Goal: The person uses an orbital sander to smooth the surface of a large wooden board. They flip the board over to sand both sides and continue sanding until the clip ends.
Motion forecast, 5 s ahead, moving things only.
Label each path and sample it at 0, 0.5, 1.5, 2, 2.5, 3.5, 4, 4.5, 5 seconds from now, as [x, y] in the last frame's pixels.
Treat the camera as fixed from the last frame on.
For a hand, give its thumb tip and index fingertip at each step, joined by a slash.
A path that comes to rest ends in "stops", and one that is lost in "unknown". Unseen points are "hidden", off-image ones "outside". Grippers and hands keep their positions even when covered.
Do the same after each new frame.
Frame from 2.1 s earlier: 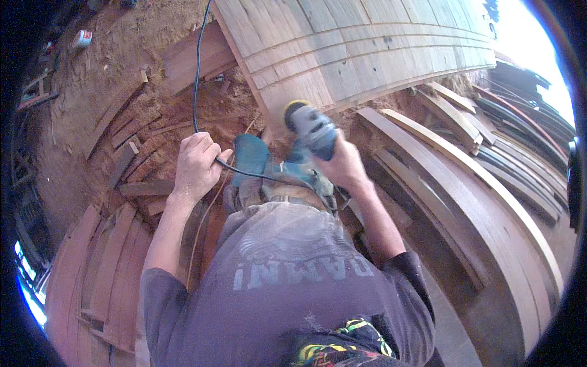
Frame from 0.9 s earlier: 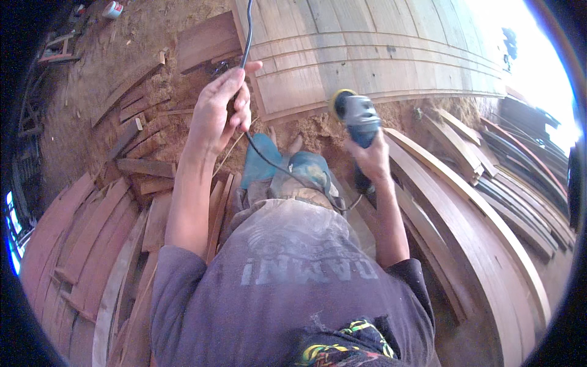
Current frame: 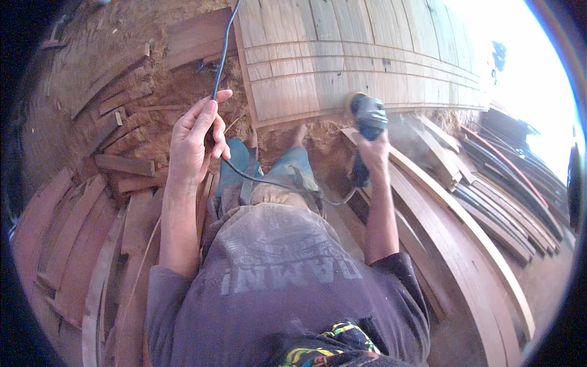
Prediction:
blue-grey electric sander with yellow disc: [370, 120] [330, 108] [384, 95] [292, 81] [389, 82] [361, 67] [330, 65] [380, 67] [324, 54]
black power cord: [213, 101] [223, 101] [199, 103] [187, 91] [215, 94] [215, 91] [221, 90] [252, 80] [233, 81]
left hand: [212, 102]/[231, 94] [221, 104]/[239, 95] [200, 106]/[218, 94] [186, 93]/[205, 80] [213, 98]/[229, 86] [213, 94]/[228, 81] [218, 94]/[233, 81] [250, 84]/[263, 75] [232, 84]/[245, 76]
right hand: [350, 131]/[364, 123] [325, 127]/[343, 116] [369, 106]/[379, 100] [293, 102]/[309, 86] [372, 92]/[379, 89] [348, 81]/[356, 75] [333, 86]/[346, 72] [369, 80]/[376, 74] [329, 74]/[340, 60]

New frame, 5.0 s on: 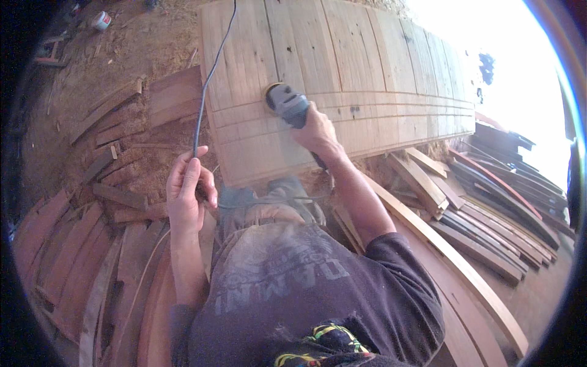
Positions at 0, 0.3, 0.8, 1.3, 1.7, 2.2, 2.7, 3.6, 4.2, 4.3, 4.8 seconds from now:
blue-grey electric sander with yellow disc: [291, 106] [362, 109] [246, 122] [296, 118] [354, 117] [271, 133] [303, 135] [370, 147] [290, 172] [305, 171] [380, 163]
black power cord: [194, 156] [235, 144] [197, 160] [202, 153] [238, 141] [198, 166] [195, 175] [342, 212] [289, 222] [293, 220] [327, 218]
left hand: [193, 160]/[205, 149] [234, 147]/[245, 138] [194, 165]/[205, 156] [199, 157]/[210, 151] [234, 145]/[245, 140] [196, 171]/[207, 164] [194, 179]/[205, 172] [336, 224]/[337, 215] [290, 230]/[293, 222] [294, 229]/[295, 221] [328, 224]/[327, 218]
right hand: [295, 127]/[307, 111] [355, 123]/[366, 116] [262, 144]/[273, 125] [296, 141]/[312, 125] [347, 134]/[359, 124] [278, 157]/[288, 143] [305, 156]/[319, 142] [359, 160]/[365, 150] [287, 194]/[303, 177] [301, 192]/[316, 177] [370, 172]/[382, 166]

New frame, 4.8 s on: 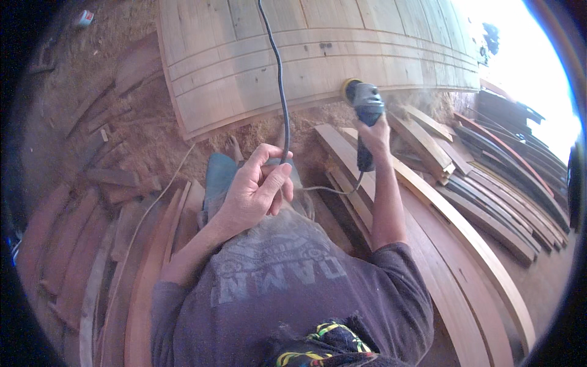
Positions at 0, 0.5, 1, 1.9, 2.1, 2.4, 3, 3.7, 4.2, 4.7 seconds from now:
blue-grey electric sander with yellow disc: [367, 107] [302, 106] [376, 97] [375, 95] [348, 87] [217, 101] [352, 80] [303, 62] [407, 71] [317, 44]
black power cord: [284, 158] [301, 148] [347, 150] [333, 150] [317, 151] [264, 152] [193, 95] [194, 65] [260, 55] [235, 47]
left hand: [284, 165]/[286, 160] [305, 153]/[305, 148] [346, 162]/[346, 150] [336, 163]/[333, 152] [319, 166]/[316, 153] [261, 166]/[264, 152] [179, 89]/[208, 72] [195, 69]/[216, 56] [259, 58]/[276, 49] [239, 51]/[253, 43]
right hand: [355, 118]/[370, 112] [307, 130]/[321, 115] [361, 109]/[371, 100] [363, 107]/[372, 100] [334, 103]/[341, 93] [229, 123]/[242, 102] [350, 99]/[362, 89] [315, 84]/[323, 70] [395, 78]/[401, 76] [326, 64]/[334, 52]

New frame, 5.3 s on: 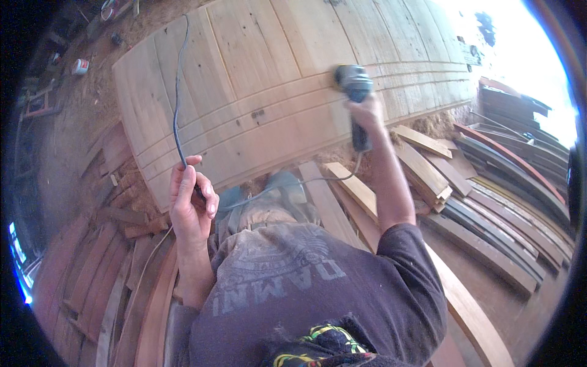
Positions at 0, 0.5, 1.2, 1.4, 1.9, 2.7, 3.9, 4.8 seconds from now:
blue-grey electric sander with yellow disc: [356, 88] [336, 96] [248, 169] [302, 159] [381, 144] [322, 152] [388, 124] [296, 130]
black power cord: [184, 164] [190, 163] [180, 184] [182, 194] [207, 188] [189, 182] [304, 109] [193, 168]
left hand: [186, 169]/[197, 156] [191, 167]/[204, 155] [180, 188]/[192, 179] [182, 194]/[194, 186] [210, 188]/[222, 180] [190, 185]/[202, 177] [304, 111]/[315, 106] [195, 170]/[206, 162]
right hand: [347, 104]/[353, 95] [336, 114]/[347, 105] [261, 191]/[268, 170] [306, 180]/[321, 164] [368, 153]/[379, 144] [321, 173]/[336, 160] [381, 139]/[393, 132] [306, 155]/[316, 138]

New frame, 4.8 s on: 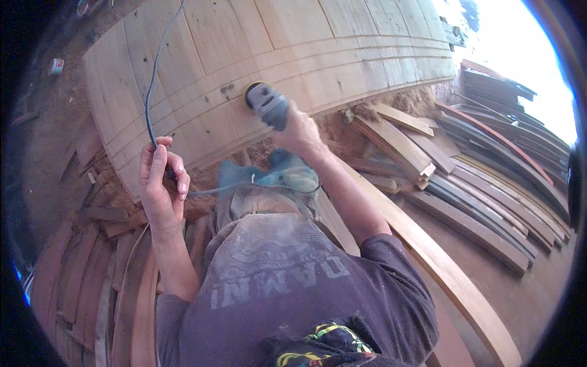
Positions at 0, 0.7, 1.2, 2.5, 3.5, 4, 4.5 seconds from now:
blue-grey electric sander with yellow disc: [268, 106] [372, 99] [237, 141] [211, 141] [353, 94] [229, 103] [287, 87]
black power cord: [155, 146] [181, 156] [153, 178] [131, 182] [134, 166] [122, 170] [148, 126]
left hand: [157, 147]/[169, 138] [180, 158]/[193, 148] [154, 179]/[165, 169] [129, 185]/[141, 171] [133, 168]/[145, 155] [123, 170]/[132, 157] [147, 128]/[160, 116]
right hand: [280, 130]/[289, 112] [357, 109]/[364, 101] [247, 164]/[258, 143] [227, 159]/[231, 138] [340, 106]/[348, 97] [237, 124]/[248, 106] [292, 109]/[304, 93]

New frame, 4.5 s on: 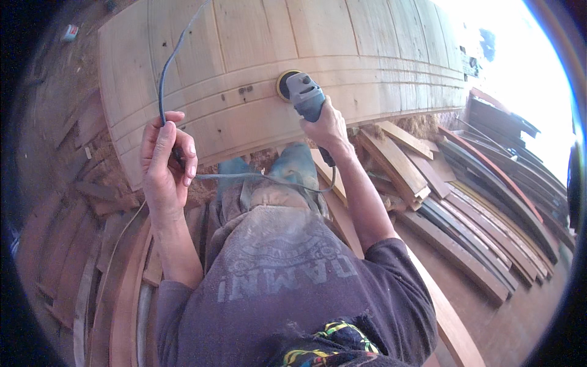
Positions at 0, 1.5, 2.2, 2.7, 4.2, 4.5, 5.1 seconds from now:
blue-grey electric sander with yellow disc: [305, 96] [318, 73] [415, 81] [352, 69] [411, 90] [329, 87] [425, 97]
black power cord: [164, 123] [208, 66] [328, 49] [350, 40] [373, 70] [373, 60] [382, 90]
left hand: [163, 125]/[178, 114] [210, 67]/[225, 61] [330, 50]/[336, 49] [353, 42]/[356, 45] [375, 73]/[377, 73] [375, 63]/[376, 65] [383, 90]/[384, 89]
right hand: [306, 120]/[320, 105] [325, 93]/[334, 82] [404, 90]/[409, 87] [358, 90]/[364, 80] [402, 102]/[407, 97] [343, 109]/[350, 97] [418, 106]/[420, 102]

